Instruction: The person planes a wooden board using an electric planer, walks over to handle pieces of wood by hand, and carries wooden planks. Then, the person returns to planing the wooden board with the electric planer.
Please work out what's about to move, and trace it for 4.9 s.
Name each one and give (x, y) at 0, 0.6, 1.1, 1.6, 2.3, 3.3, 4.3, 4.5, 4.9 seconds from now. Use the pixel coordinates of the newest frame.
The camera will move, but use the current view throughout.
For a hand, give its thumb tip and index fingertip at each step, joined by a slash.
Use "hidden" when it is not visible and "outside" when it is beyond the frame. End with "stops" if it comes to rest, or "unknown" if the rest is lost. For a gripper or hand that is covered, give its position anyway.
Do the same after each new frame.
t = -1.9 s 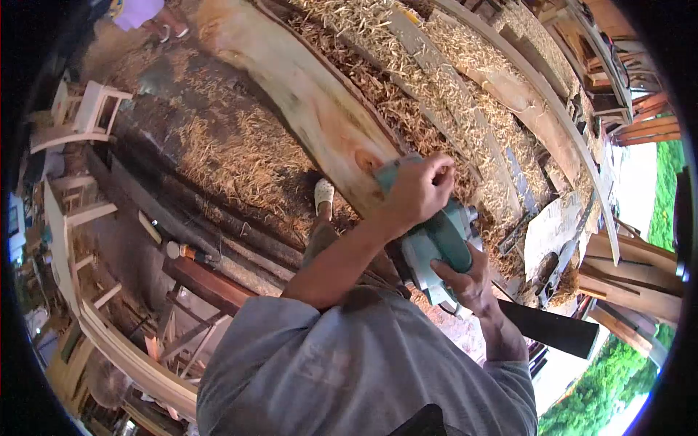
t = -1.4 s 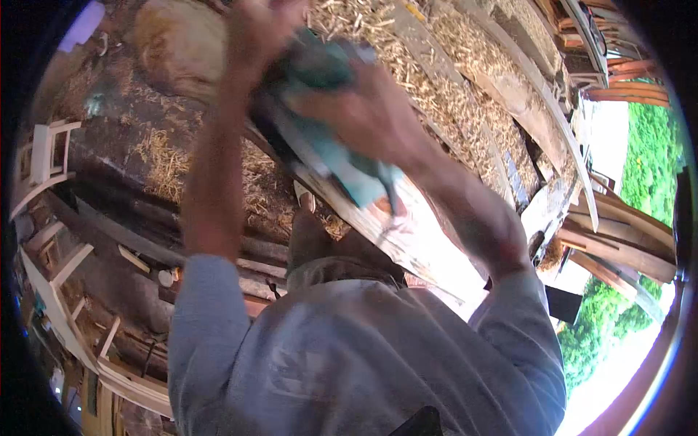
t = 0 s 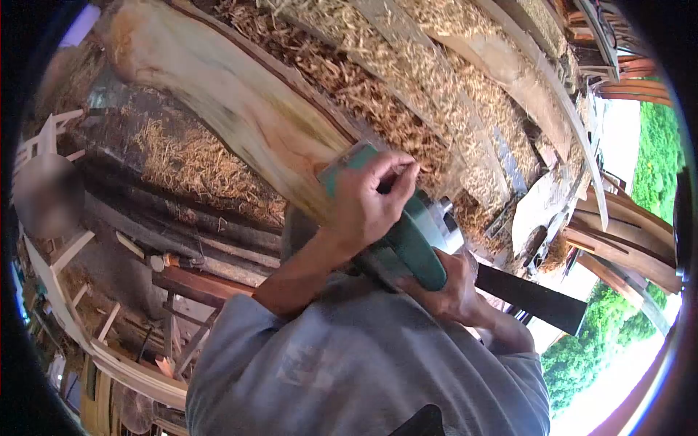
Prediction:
green electric planer: (401, 227) (225, 81) (182, 44) (441, 285) (447, 281) (168, 53) (446, 312) (430, 302) (330, 242)
left hand: (414, 168)/(410, 160) outside (93, 168)/(92, 160) (454, 262)/(456, 247) (464, 256)/(462, 247) (140, 196)/(136, 184) (462, 303)/(468, 299) (442, 278)/(445, 272) (325, 165)/(315, 149)
right hand: (400, 283)/(415, 263) (196, 98)/(221, 84) (146, 22)/(152, 13) (438, 309)/(443, 286) (448, 316)/(457, 301) (142, 30)/(167, 26) (447, 341)/(455, 329) (427, 335)/(432, 318) (323, 286)/(334, 259)

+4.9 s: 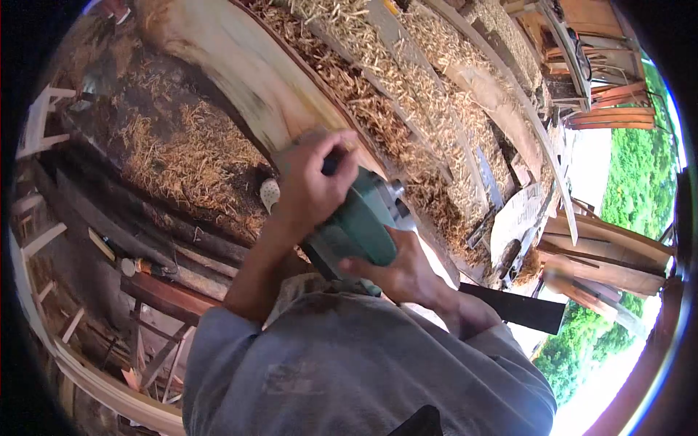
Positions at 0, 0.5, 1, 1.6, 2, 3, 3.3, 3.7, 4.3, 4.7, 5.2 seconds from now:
green electric planer: (354, 220) (367, 218) (457, 317) (418, 242) (327, 137) (457, 305) (445, 277) (399, 204) (234, 23) outside (199, 58)
left hand: (358, 149)/(350, 135) (344, 125)/(337, 112) (476, 306)/(478, 300) (417, 186)/(413, 180) (318, 21)/(313, 24) (469, 293)/(471, 287) (456, 264)/(456, 256) (412, 181)/(410, 172) (181, 14)/(180, 11) (97, 138)/(100, 135) (115, 134)/(114, 126)
right hand: (345, 264)/(350, 244) (334, 257)/(346, 239) (451, 346)/(454, 337) (401, 288)/(409, 278) (302, 140)/(302, 142) (449, 341)/(453, 331) (439, 325)/(443, 313) (389, 274)/(396, 262) (211, 40)/(235, 53) outside (172, 30)/(188, 20)

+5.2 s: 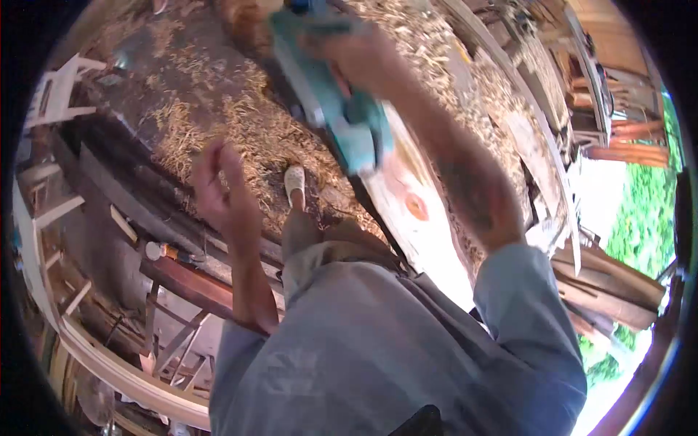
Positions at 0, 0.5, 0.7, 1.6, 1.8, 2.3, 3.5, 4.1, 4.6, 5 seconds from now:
green electric planer: (327, 89) (462, 311) (462, 313) (468, 281) (476, 314) (474, 303) (336, 64) (459, 261) (478, 325) (478, 311)
left hand: (231, 147)/(221, 134) (474, 311)/(483, 303) (477, 309)/(485, 301) (475, 240)/(470, 240) (495, 302)/(490, 299) (488, 289)/(483, 285) outside (458, 215)/(456, 212) (490, 324)/(489, 320) (485, 304)/(485, 300)
right hand: (303, 50)/(313, 41) (455, 341)/(459, 335) (456, 343)/(462, 336) (454, 311)/(455, 300) (467, 340)/(465, 329) (463, 331)/(463, 322) (302, 45)/(306, 59) (447, 292)/(446, 282) (473, 350)/(475, 344) (470, 341)/(471, 336)

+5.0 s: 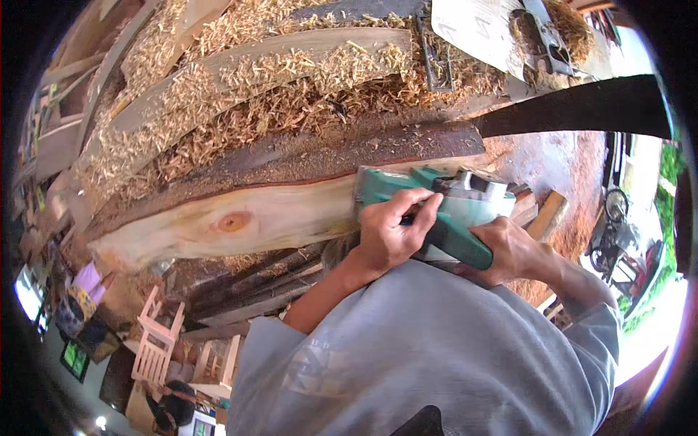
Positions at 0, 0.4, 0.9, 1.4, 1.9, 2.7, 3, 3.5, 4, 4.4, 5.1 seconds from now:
green electric planer: (442, 215) (324, 229) (163, 257) (119, 273) (142, 291) (180, 259) (129, 264) (101, 269) (120, 261) (228, 264) (148, 297)
left hand: (437, 198)/(430, 192) (317, 212)/(311, 204) (135, 213)/(142, 209) (163, 324)/(163, 320) (171, 328)/(168, 323) (150, 237)/(145, 231) (113, 243)/(111, 239) (84, 252)/(84, 248) (93, 251)/(94, 246) (190, 246)/(188, 243) (113, 273)/(114, 268)
right hand: (463, 271)/(473, 250) (355, 294)/(368, 269) (178, 296)/(190, 275) (105, 278)/(107, 274) (130, 292)/(128, 290) (207, 289)/(218, 263) (144, 297)/(152, 274) (106, 292)/(109, 273) (133, 296)/(131, 281) (275, 301)/(279, 274) (148, 308)/(148, 301)

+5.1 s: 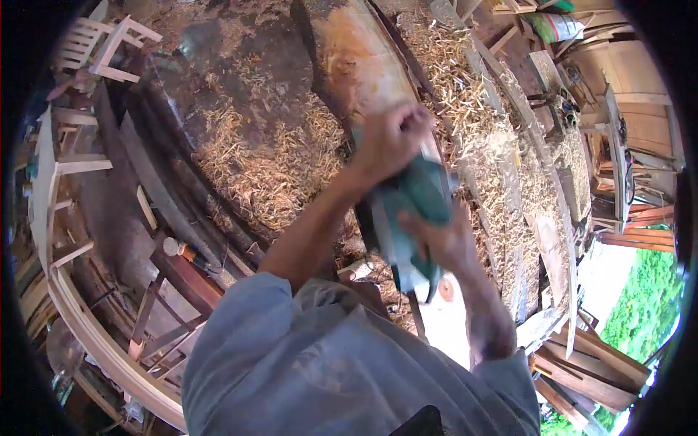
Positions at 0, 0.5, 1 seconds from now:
green electric planer: (406, 207) (403, 206) (455, 377)
left hand: (428, 121)/(421, 117) (403, 112)/(396, 102) (473, 377)/(476, 374)
right hand: (401, 213)/(410, 216) (387, 193)/(395, 173) (444, 400)/(449, 396)

